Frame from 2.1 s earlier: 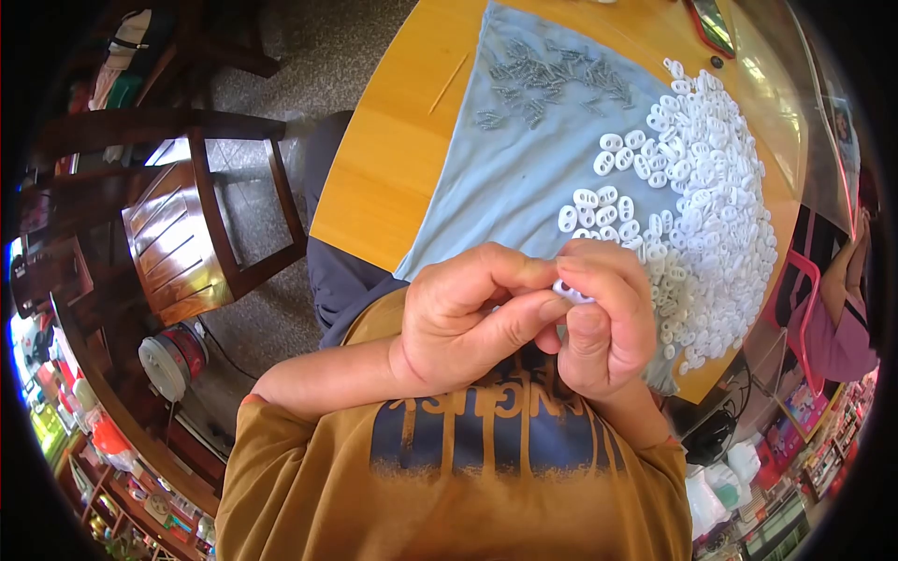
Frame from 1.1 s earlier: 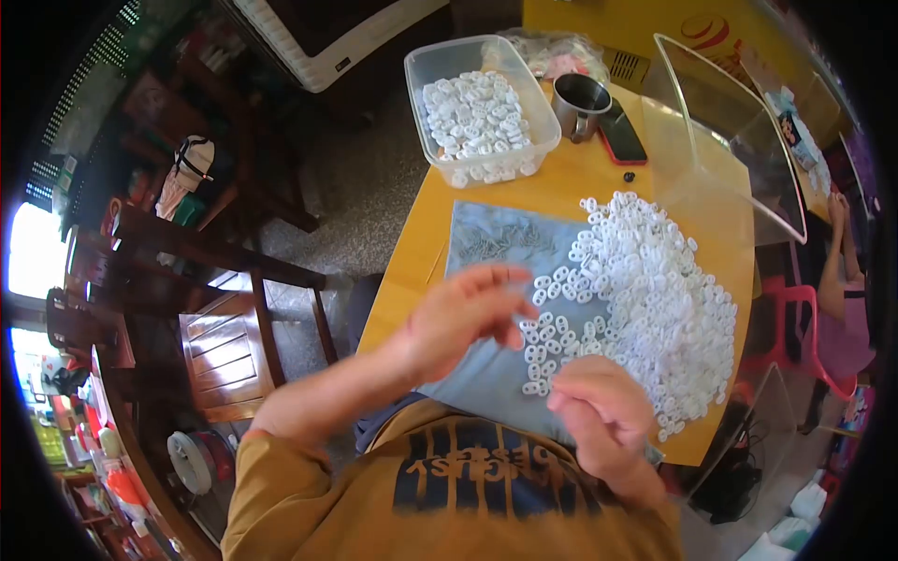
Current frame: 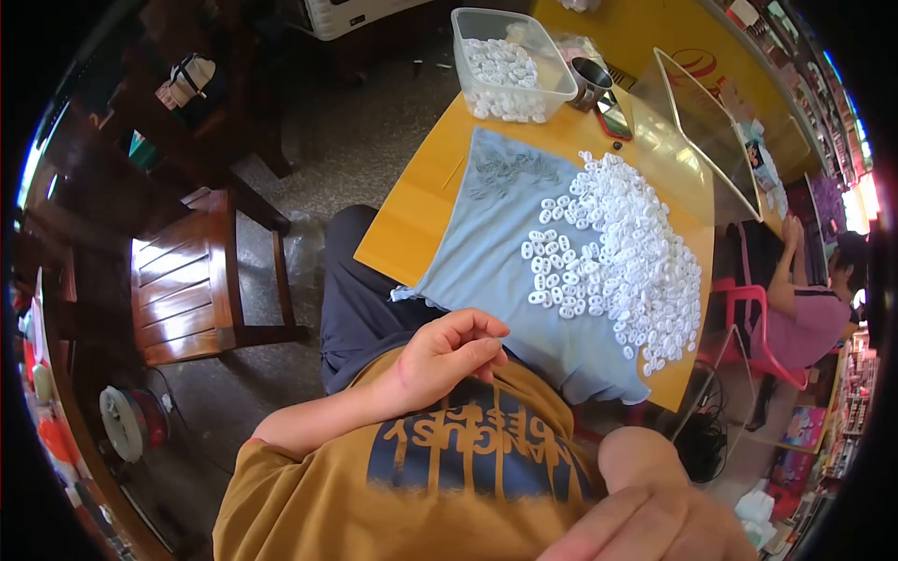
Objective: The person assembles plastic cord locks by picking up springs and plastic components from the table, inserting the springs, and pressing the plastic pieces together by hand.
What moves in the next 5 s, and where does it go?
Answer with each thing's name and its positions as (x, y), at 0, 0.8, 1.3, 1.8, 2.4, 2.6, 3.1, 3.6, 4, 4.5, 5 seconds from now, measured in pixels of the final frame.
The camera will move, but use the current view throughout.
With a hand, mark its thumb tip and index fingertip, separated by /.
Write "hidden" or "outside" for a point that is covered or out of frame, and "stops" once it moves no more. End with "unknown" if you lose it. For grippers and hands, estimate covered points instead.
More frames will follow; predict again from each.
left hand: (496, 345)/(504, 335) (485, 348)/(496, 341) (482, 347)/(493, 342) (484, 349)/(493, 343) (450, 294)/(456, 295) (449, 285)/(455, 287) (446, 287)/(453, 285) (423, 328)/(426, 330) (551, 247)/(563, 228) (545, 241)/(562, 228) (563, 222)/(577, 215)
right hand: (753, 550)/outside outside outside (601, 436)/(591, 406) (598, 376)/(573, 376) (625, 363)/(605, 356) (628, 362)/(614, 350) (580, 379)/(582, 389) (523, 351)/(523, 341) (521, 335)/(519, 330) (519, 328)/(523, 327)

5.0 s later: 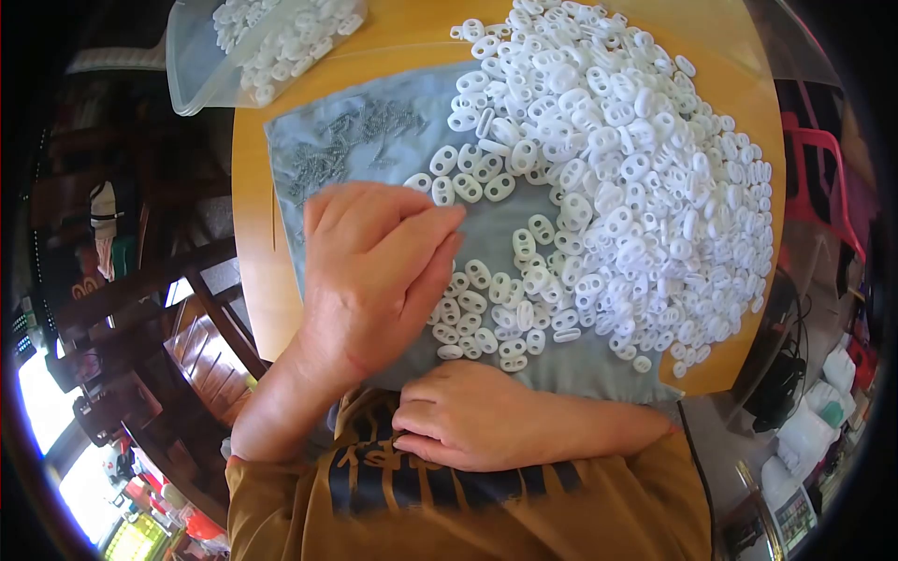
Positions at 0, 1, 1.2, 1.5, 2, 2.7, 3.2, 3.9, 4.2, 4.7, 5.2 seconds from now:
white cord lock inner slider: hidden (490, 122) (490, 122) (490, 122) (490, 122) (499, 142) (504, 155) (501, 169) (440, 246) (357, 356) (343, 360)
left hand: (433, 238)/(452, 213) (489, 260)/(520, 221) (501, 256)/(528, 224) (498, 249)/(527, 219) (483, 169)/(496, 147) (474, 157)/(486, 134) (483, 166)/(490, 146) (478, 182)/(488, 161) (471, 193)/(480, 176) (358, 360)/(351, 350) (345, 362)/(334, 359)
right hand: (406, 445)/(420, 429) (408, 442)/(421, 426) (408, 441)/(421, 426) (409, 442)/(423, 427) (408, 444)/(425, 428) (411, 445)/(426, 429) (410, 444)/(425, 430) (403, 446)/(412, 432) (405, 455)/(413, 440) (393, 447)/(387, 435) (331, 295)/(283, 263)

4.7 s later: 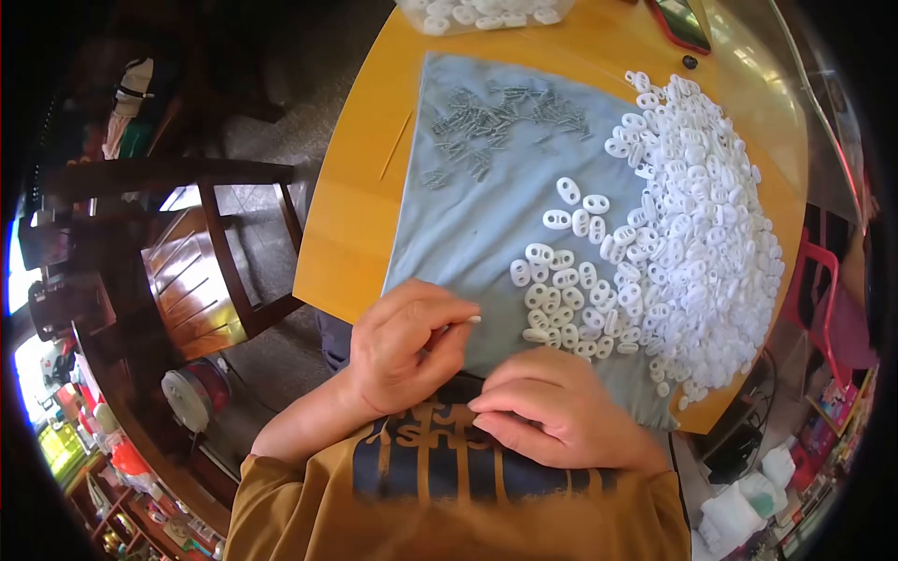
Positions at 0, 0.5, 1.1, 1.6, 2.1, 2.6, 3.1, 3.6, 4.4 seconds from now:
white cord lock inner slider: (474, 318) (452, 319) (444, 318) (452, 317) (450, 318) (447, 318) (430, 292) (441, 307) (434, 299)
small metal spring: hidden hidden hidden hidden hidden hidden (454, 312) (457, 309) (437, 304)
left hand: (460, 324)/(473, 310) (440, 323)/(442, 316) (434, 323)/(434, 312) (438, 321)/(440, 309) (433, 323)/(437, 313) (432, 324)/(435, 313) (417, 300)/(437, 260) (432, 321)/(447, 279) (427, 317)/(436, 281)
right hand: (487, 422)/(487, 408) (471, 247)/(437, 193) (495, 248)/(471, 208) (482, 216)/(469, 200) (473, 199)/(466, 193) (465, 203)/(458, 199) (479, 318)/(468, 264) (484, 318)/(469, 267) (471, 298)/(438, 280)

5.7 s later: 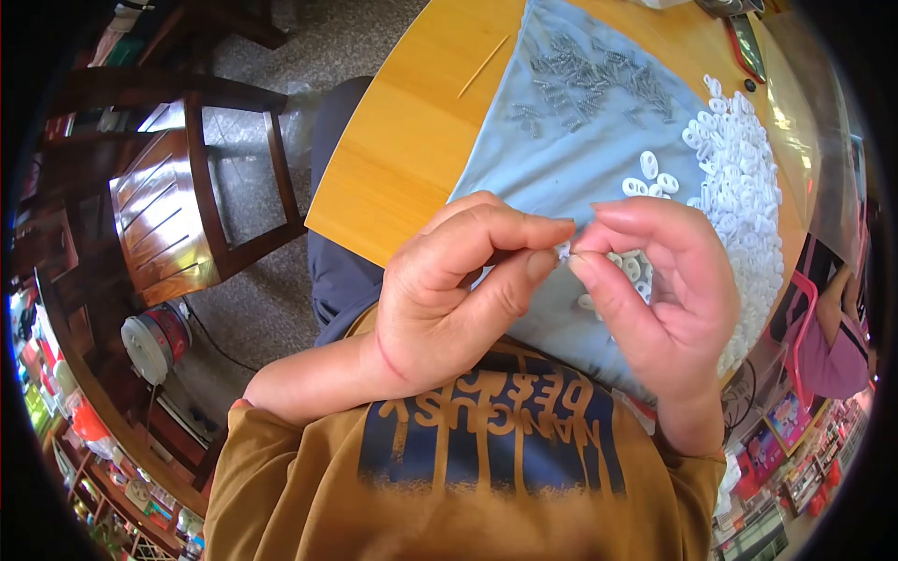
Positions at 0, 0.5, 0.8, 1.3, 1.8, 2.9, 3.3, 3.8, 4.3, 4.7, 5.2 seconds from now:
white cord lock inner slider: (563, 252) (526, 225) (546, 234) (556, 243) (615, 260) (617, 266) (617, 274) (621, 286) (618, 285) (681, 198) hidden
small metal spring: (574, 254) (546, 231) (563, 241) (575, 250) (633, 263) hidden hidden hidden hidden hidden hidden
white oval cord lock shell: hidden (621, 220) (621, 220) (636, 230) (653, 252) (631, 260) (629, 272) (627, 286) (622, 286) (675, 202) hidden
left hand: (536, 263)/(556, 233) (514, 231)/(524, 200) (533, 240)/(540, 207) (547, 246)/(554, 214) (603, 263)/(612, 234) (595, 295)/(618, 215) (599, 301)/(618, 216) (595, 309)/(618, 244) (595, 306)/(617, 264) (678, 200)/(675, 179) (711, 158)/(707, 132)
right hand: (585, 264)/(601, 207) (682, 221)/(692, 196) (646, 238)/(652, 219) (641, 248)/(649, 224) (670, 275)/(655, 217) (626, 285)/(653, 221) (619, 302)/(647, 221) (628, 314)/(640, 244) (620, 312)/(640, 254) (682, 310)/(735, 247) (623, 440)/(637, 426)

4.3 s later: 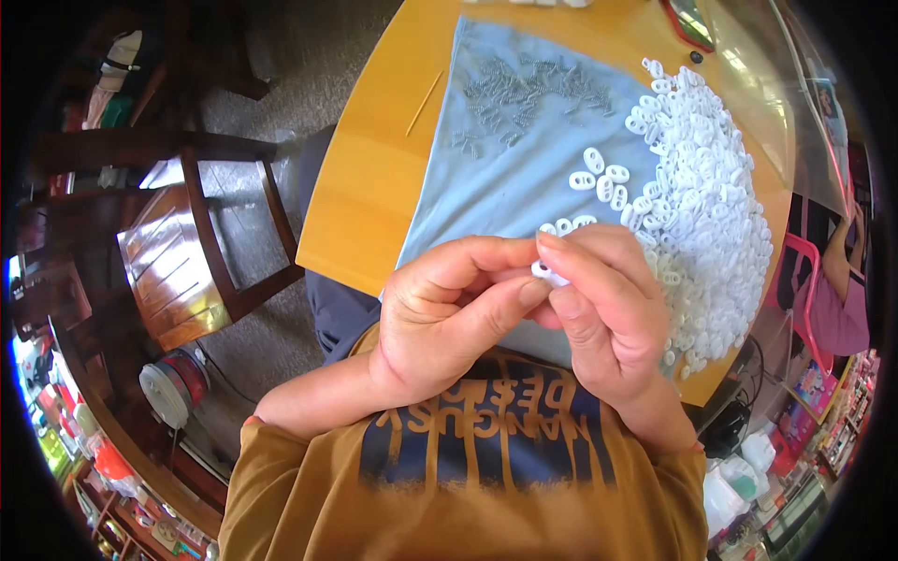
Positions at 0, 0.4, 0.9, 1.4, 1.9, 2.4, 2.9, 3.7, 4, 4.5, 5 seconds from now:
white cord lock inner slider: (544, 272) (590, 181) hidden hidden hidden hidden hidden hidden hidden hidden hidden
white oval cord lock shell: (553, 273) (592, 187) hidden hidden hidden hidden hidden hidden hidden hidden hidden
white cord lock inner slider: hidden hidden hidden hidden hidden (682, 214) (682, 216) (600, 277) (556, 252) (525, 222) (543, 229)
left hand: (530, 295)/(546, 254) (581, 184)/(586, 165) (623, 136)/(624, 114) (626, 231)/(654, 217) (632, 247)/(663, 239) (656, 217)/(674, 211) (662, 215)/(674, 209) (577, 285)/(585, 276) (539, 268)/(546, 246) (507, 220)/(512, 201) (526, 219)/(531, 203)
right hand: (552, 296)/(550, 240) (622, 286)/(662, 214) (591, 421)/(596, 404) (547, 427)/(547, 412) (549, 425)/(547, 408) (552, 424)/(553, 404) (553, 423)/(557, 401) (606, 296)/(615, 266) (571, 274)/(574, 248) (604, 132)/(617, 128) (595, 128)/(601, 127)

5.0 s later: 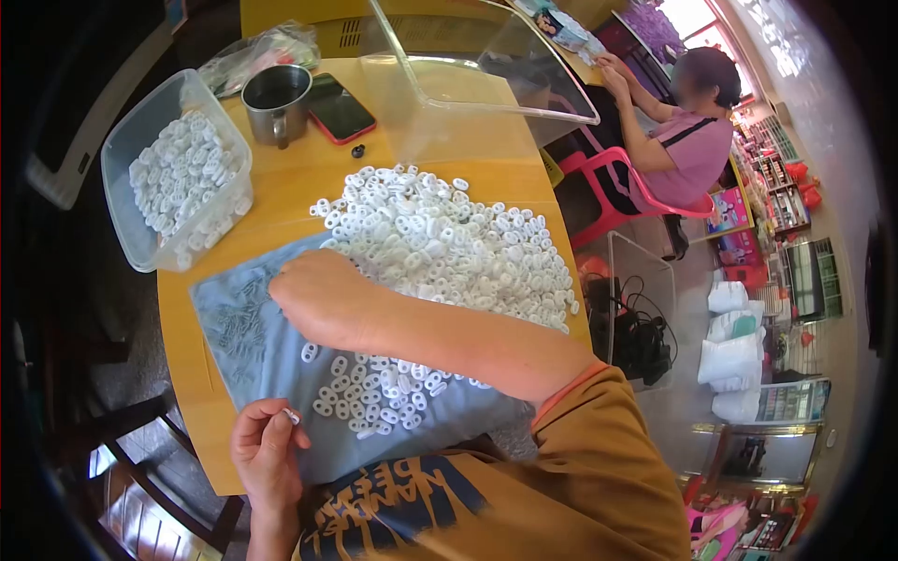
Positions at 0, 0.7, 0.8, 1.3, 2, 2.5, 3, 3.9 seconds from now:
white cord lock inner slider: (290, 415) (287, 406) (287, 406) (315, 391) (332, 396) (338, 395) (340, 398) (332, 398)
left hand: (280, 416)/(279, 403) (279, 408)/(274, 393) (281, 406)/(276, 391) (312, 403)/(305, 383) (331, 409)/(324, 388) (334, 408)/(330, 388) (335, 415)/(331, 396) (329, 411)/(326, 398)
right hand: (295, 310)/(299, 305) (317, 354)/(324, 344) (328, 366)/(332, 357) (361, 396)/(346, 379) (360, 392)/(350, 379) (358, 390)/(345, 383) (356, 395)/(346, 393) (353, 398)/(342, 389)

